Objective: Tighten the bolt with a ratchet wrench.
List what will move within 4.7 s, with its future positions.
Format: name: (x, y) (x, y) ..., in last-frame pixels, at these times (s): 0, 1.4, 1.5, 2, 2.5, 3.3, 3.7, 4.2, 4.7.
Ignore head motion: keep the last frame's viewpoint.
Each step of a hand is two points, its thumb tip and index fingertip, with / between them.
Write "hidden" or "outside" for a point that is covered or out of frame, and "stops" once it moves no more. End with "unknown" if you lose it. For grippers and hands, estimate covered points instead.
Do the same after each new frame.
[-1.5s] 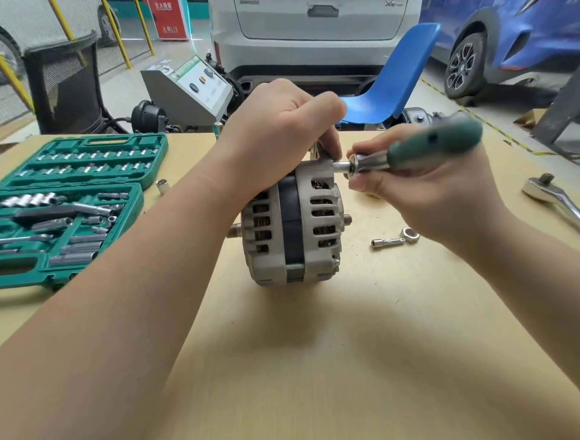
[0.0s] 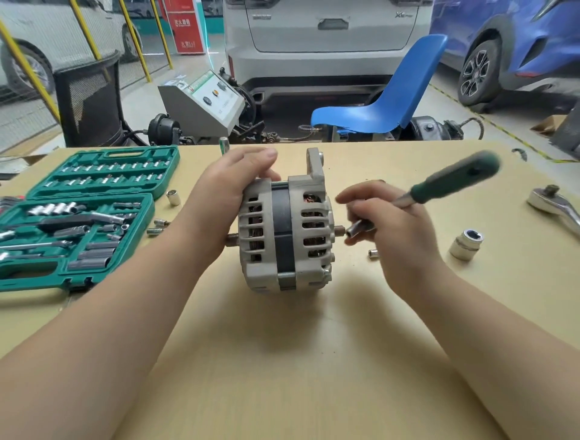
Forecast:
silver car alternator: (285, 231) (266, 245) (265, 244) (255, 235) (225, 244) (243, 247) (263, 243) stops
green-handled ratchet wrench with socket: (415, 195) (427, 187) (431, 185) (358, 217) (341, 225) (365, 226) (356, 245) (321, 259) (318, 240)
left hand: (274, 155)/(277, 160) (251, 189)/(286, 173) (251, 190)/(287, 171) (243, 179)/(266, 162) (173, 175)/(204, 179) (201, 191)/(192, 172) (225, 197)/(198, 173) (236, 204)/(201, 173) (241, 208)/(204, 175)
right hand: (358, 211)/(338, 208) (369, 211)/(338, 174) (350, 219)/(336, 188) (315, 214)/(308, 238) (283, 227)/(294, 256) (304, 219)/(301, 236) (319, 208)/(326, 200) (331, 204)/(332, 213) (329, 212)/(332, 215)

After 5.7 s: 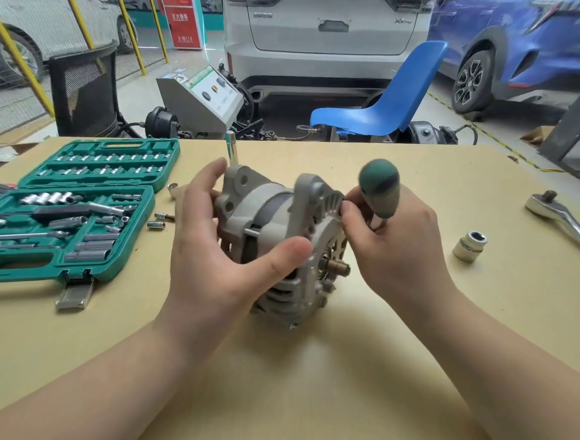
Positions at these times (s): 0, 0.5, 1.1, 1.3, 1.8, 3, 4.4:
silver car alternator: (284, 247) (306, 253) (299, 244) (303, 240) (313, 244) (314, 245) (309, 246)
green-handled ratchet wrench with socket: (382, 207) (429, 190) (413, 182) (413, 179) (413, 233) (411, 303) (418, 265)
left hand: (298, 239)/(237, 164) (303, 233)/(274, 178) (292, 217)/(280, 174) (296, 212)/(288, 172) (302, 208)/(305, 183) (298, 206)/(303, 192) (299, 226)/(301, 196)
right hand: (348, 210)/(350, 215) (369, 244)/(359, 213) (367, 241)/(370, 213) (360, 239)/(372, 198) (362, 249)/(374, 223) (362, 258)/(374, 241) (368, 241)/(364, 229)

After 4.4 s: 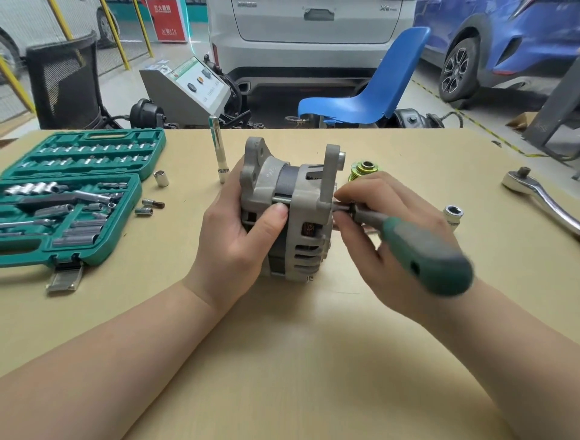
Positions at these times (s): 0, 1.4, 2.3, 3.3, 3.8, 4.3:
green-handled ratchet wrench with socket: (391, 230) (416, 163) (394, 212) (394, 219) (410, 245) (374, 248)
left hand: (279, 199)/(281, 171) (277, 192)/(276, 168) (276, 192)/(272, 166) (277, 190)/(268, 163) (278, 192)/(271, 164) (257, 178)/(272, 156)
right hand: (345, 210)/(342, 200) (338, 212)/(343, 218) (341, 213)/(340, 212) (343, 228)/(344, 202) (349, 225)/(358, 200) (358, 215)/(353, 189)

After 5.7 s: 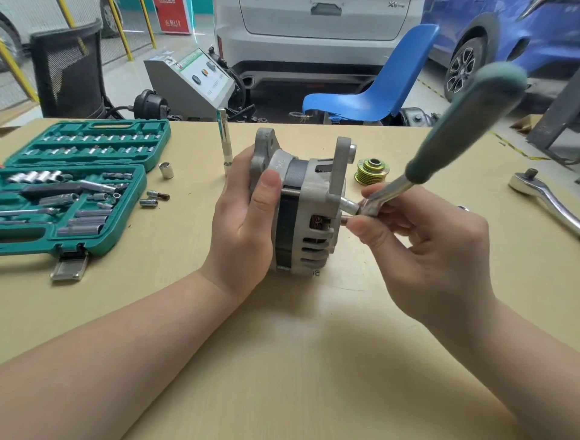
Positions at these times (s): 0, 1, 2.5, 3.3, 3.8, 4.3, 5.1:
green-handled ratchet wrench with socket: (417, 172) (430, 187) (417, 179) (352, 292) (416, 166) (425, 147) (403, 128)
left hand: (269, 166)/(280, 156) (285, 185)/(281, 158) (284, 178)/(280, 159) (286, 180)/(278, 158) (287, 182)/(279, 158) (286, 180)/(281, 160) (278, 177)/(280, 157)
right hand: (359, 216)/(368, 203) (357, 222)/(363, 200) (358, 221)/(367, 207) (366, 229)/(371, 212) (355, 213)/(361, 204) (362, 210)/(360, 199) (357, 195)/(353, 199)

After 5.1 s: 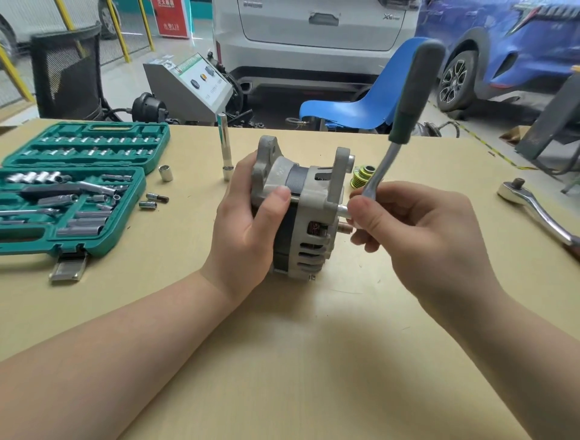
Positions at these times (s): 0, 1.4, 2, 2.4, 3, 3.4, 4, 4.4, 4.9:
green-handled ratchet wrench with socket: (398, 140) (389, 149) (394, 203) (395, 139) (380, 232) (402, 152) (376, 227) (393, 140) (347, 286)
right hand: (354, 201)/(350, 204) (361, 200)/(348, 201) (357, 221)/(364, 206) (353, 210)/(355, 208) (360, 232)/(369, 210) (356, 202)/(352, 221) (353, 231)/(363, 207) (356, 198)/(352, 211) (365, 225)/(361, 207)

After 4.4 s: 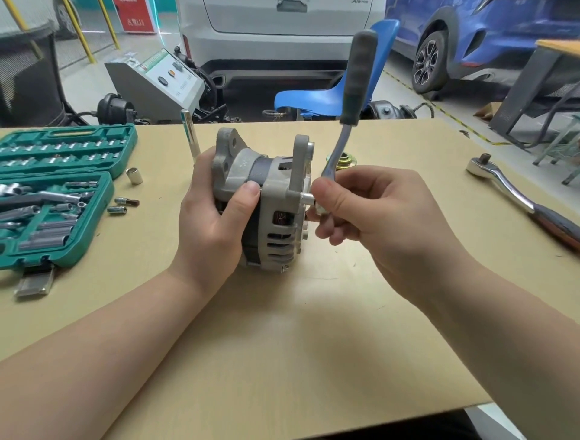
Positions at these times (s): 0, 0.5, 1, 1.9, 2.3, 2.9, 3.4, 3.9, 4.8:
green-handled ratchet wrench with socket: (349, 123) (318, 272) (341, 180) (347, 190) (353, 136) (329, 255) (352, 132) (370, 145) (330, 166)
left hand: (249, 182)/(245, 160) (250, 179)/(246, 162) (253, 179)/(243, 160) (251, 177)/(245, 163) (251, 175)/(246, 158) (252, 177)/(242, 160) (253, 175)/(244, 158) (239, 175)/(242, 155) (257, 185)/(247, 155)
right hand: (318, 184)/(317, 198) (332, 210)/(325, 193) (312, 206)/(315, 184) (324, 199)/(325, 188) (314, 189)/(309, 190) (334, 203)/(331, 181) (321, 182)/(318, 197) (323, 199)/(320, 193) (322, 172)/(319, 210)

